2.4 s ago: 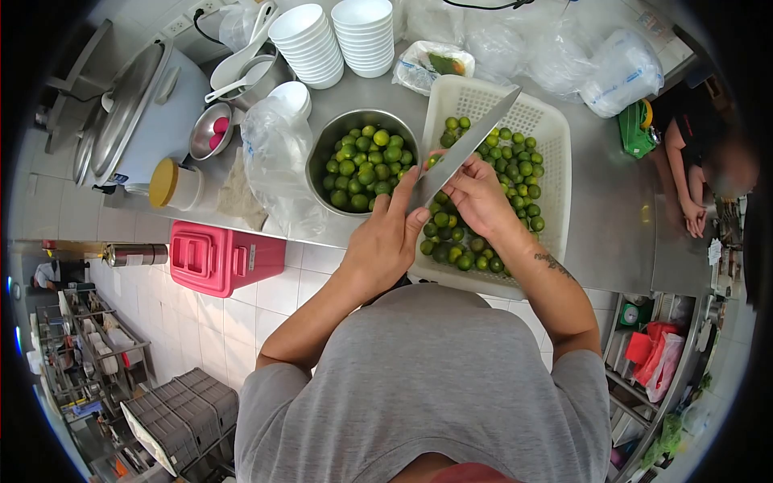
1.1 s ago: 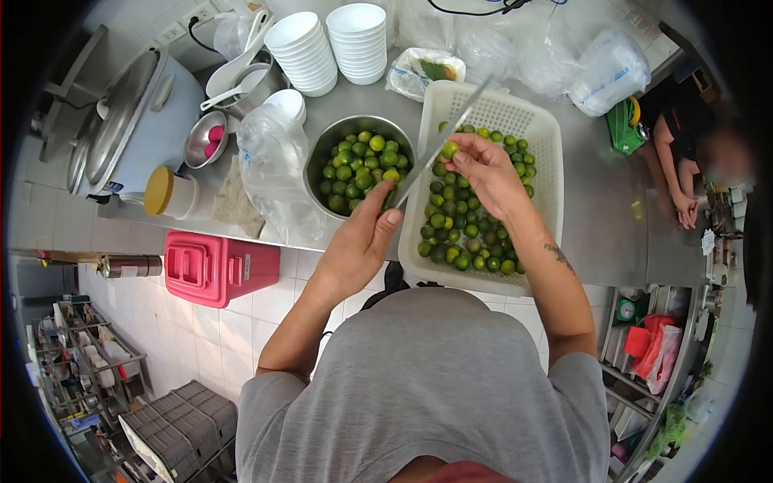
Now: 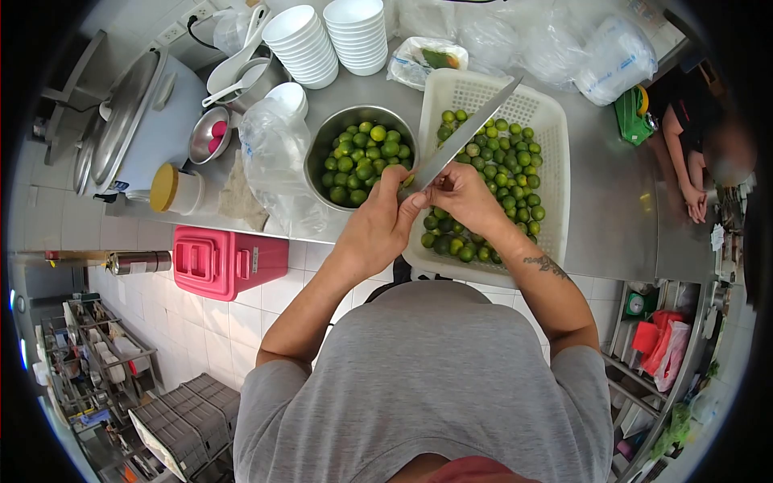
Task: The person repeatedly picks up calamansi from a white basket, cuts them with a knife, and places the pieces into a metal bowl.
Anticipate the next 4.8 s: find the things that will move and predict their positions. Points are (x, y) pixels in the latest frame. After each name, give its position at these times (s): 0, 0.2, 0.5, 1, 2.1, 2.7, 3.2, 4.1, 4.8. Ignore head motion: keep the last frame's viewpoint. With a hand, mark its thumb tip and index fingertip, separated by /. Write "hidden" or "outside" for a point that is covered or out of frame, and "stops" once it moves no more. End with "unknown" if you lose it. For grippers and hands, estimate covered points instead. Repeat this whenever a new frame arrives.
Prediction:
long knife with orange handle: (437, 162) (426, 160) (384, 148) (408, 146) (433, 163) (430, 160) (421, 145) (397, 148) (422, 168)
yellow-green calamansi: hidden hidden hidden hidden (460, 123) (433, 139) (392, 171) hidden hidden
yellow-green calamansi: hidden hidden hidden hidden hidden hidden hidden (449, 133) (425, 147)
left hand: (419, 194)/(407, 174) (404, 193)/(393, 179) (367, 183)/(361, 170) (387, 185)/(382, 166) (411, 201)/(402, 172) (408, 203)/(399, 159) (403, 182)/(392, 167) (377, 187)/(375, 164) (400, 213)/(388, 172)
right hand: (416, 192)/(410, 175) (424, 172)/(414, 157) (494, 122)/(491, 115) (486, 135)/(479, 125) (465, 127)/(455, 114) (439, 148)/(432, 131) (401, 183)/(405, 174) (459, 135)/(445, 128) (438, 150)/(428, 140)

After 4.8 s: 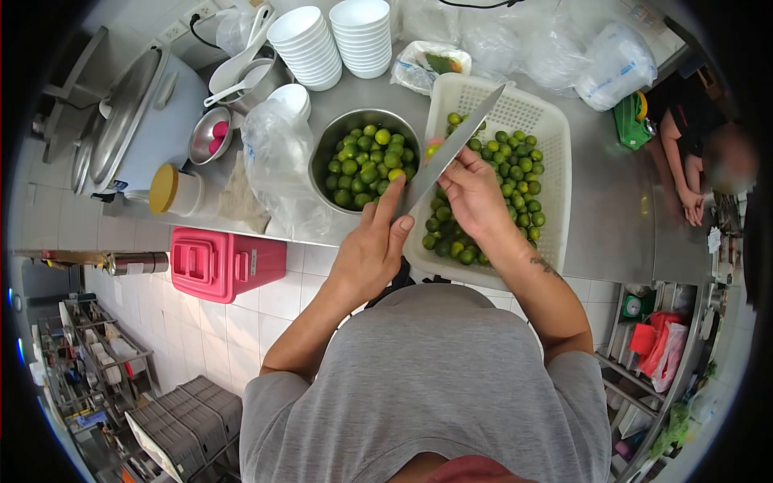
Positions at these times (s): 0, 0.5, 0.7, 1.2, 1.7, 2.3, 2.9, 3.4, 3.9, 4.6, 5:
long knife with orange handle: (430, 173) (427, 169) (430, 155) (400, 145) (361, 149) (376, 146) (342, 162) (235, 166) (342, 136) (428, 149) (454, 167)
yellow-green calamansi: (432, 152) (423, 155) (411, 163) (381, 134) (381, 134) hidden hidden hidden hidden hidden hidden
yellow-green calamansi: hidden hidden hidden hidden hidden (451, 114) (402, 102) hidden hidden hidden hidden
left hand: (408, 218)/(396, 176) (404, 216)/(394, 173) (409, 201)/(397, 160) (384, 180)/(378, 166) (347, 183)/(341, 167) (361, 183)/(357, 165) (334, 187)/(330, 165) (237, 208)/(246, 183) (330, 182)/(333, 160) (411, 186)/(405, 165) (437, 200)/(427, 172)
right hand: (445, 155)/(435, 144) (434, 156)/(426, 145) (423, 165)/(415, 157) (432, 146)/(426, 128) (466, 127)/(460, 116) (453, 110)/(450, 105) (411, 95)/(395, 104) (283, 160)/(273, 154) (465, 119)/(456, 115) (465, 142)/(455, 129) (485, 146)/(471, 128)

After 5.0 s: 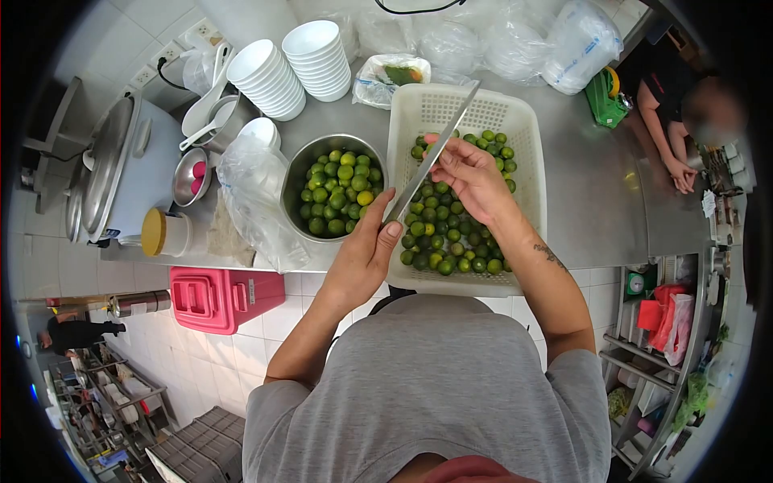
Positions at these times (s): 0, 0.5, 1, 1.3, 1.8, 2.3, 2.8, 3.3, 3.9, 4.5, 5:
long knife with orange handle: (412, 185) (420, 183) (426, 173) (417, 176) (364, 176) (389, 187) (407, 188) (393, 176) (306, 164) (402, 191) (407, 174)
green calamansi: (431, 151) (434, 147) (407, 179) (389, 199) hidden hidden hidden hidden hidden hidden hidden
green calamansi: hidden hidden hidden hidden hidden (423, 151) (414, 157) (376, 194) hidden hidden hidden
green calamansi: hidden hidden hidden hidden hidden hidden hidden hidden (418, 152) (421, 150) (393, 182)
left hand: (397, 221)/(387, 192) (402, 223)/(387, 190) (409, 216)/(396, 175) (401, 214)/(388, 196) (349, 218)/(339, 199) (369, 230)/(362, 204) (390, 232)/(376, 195) (381, 212)/(370, 192) (302, 203)/(288, 189) (384, 228)/(371, 196) (392, 219)/(381, 180)
right hand: (444, 157)/(428, 140) (442, 152)/(429, 139) (415, 187)/(403, 178) (402, 206)/(391, 199) (425, 175)/(415, 165) (435, 147)/(421, 143) (423, 161)/(413, 149) (386, 200)/(380, 194) (422, 151)/(416, 144) (430, 154)/(417, 142) (398, 189)/(390, 182)

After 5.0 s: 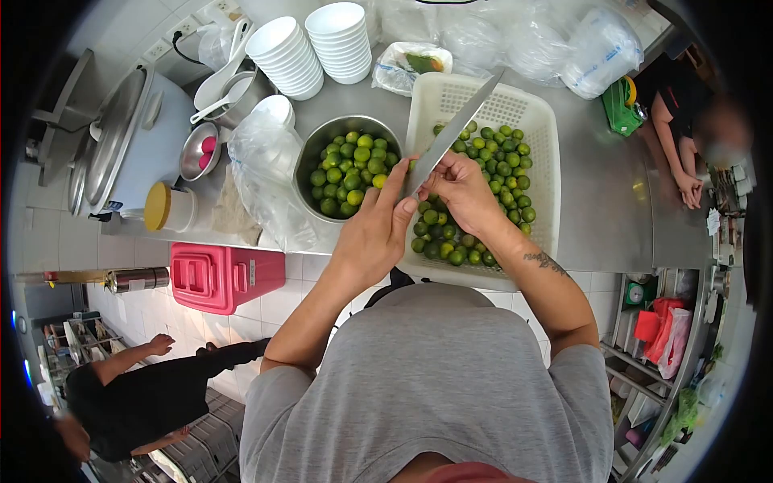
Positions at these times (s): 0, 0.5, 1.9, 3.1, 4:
long knife with orange handle: (430, 158) (408, 166) (347, 152) (414, 154) (407, 154)
green calamansi: (413, 165) (382, 191) hidden hidden hidden
left hand: (412, 201)/(402, 162) (395, 202)/(388, 178) (336, 187)/(328, 160) (397, 196)/(387, 170) (388, 190)/(380, 165)
right hand: (418, 173)/(410, 166) (396, 189)/(391, 185) (454, 156)/(447, 145) (401, 190)/(397, 186) (478, 131)/(461, 119)

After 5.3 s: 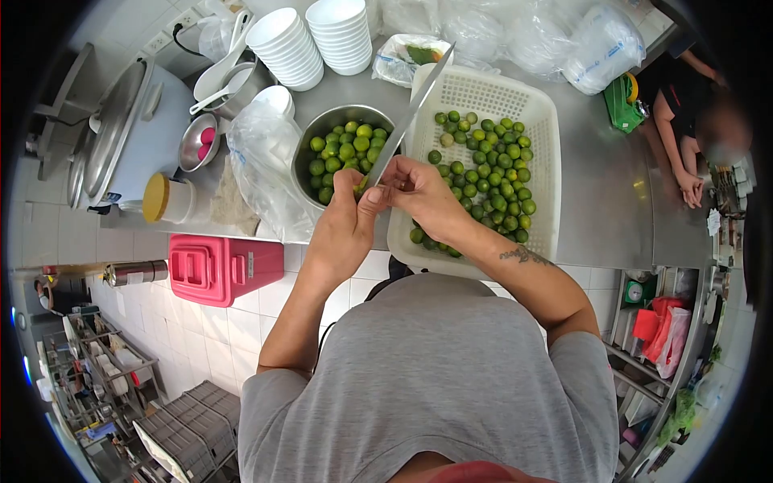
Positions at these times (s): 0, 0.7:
long knife with orange handle: (388, 150) (320, 139)
left hand: (375, 185)/(360, 180) (311, 172)/(306, 177)
right hand: (372, 190)/(374, 183) (451, 162)/(446, 154)

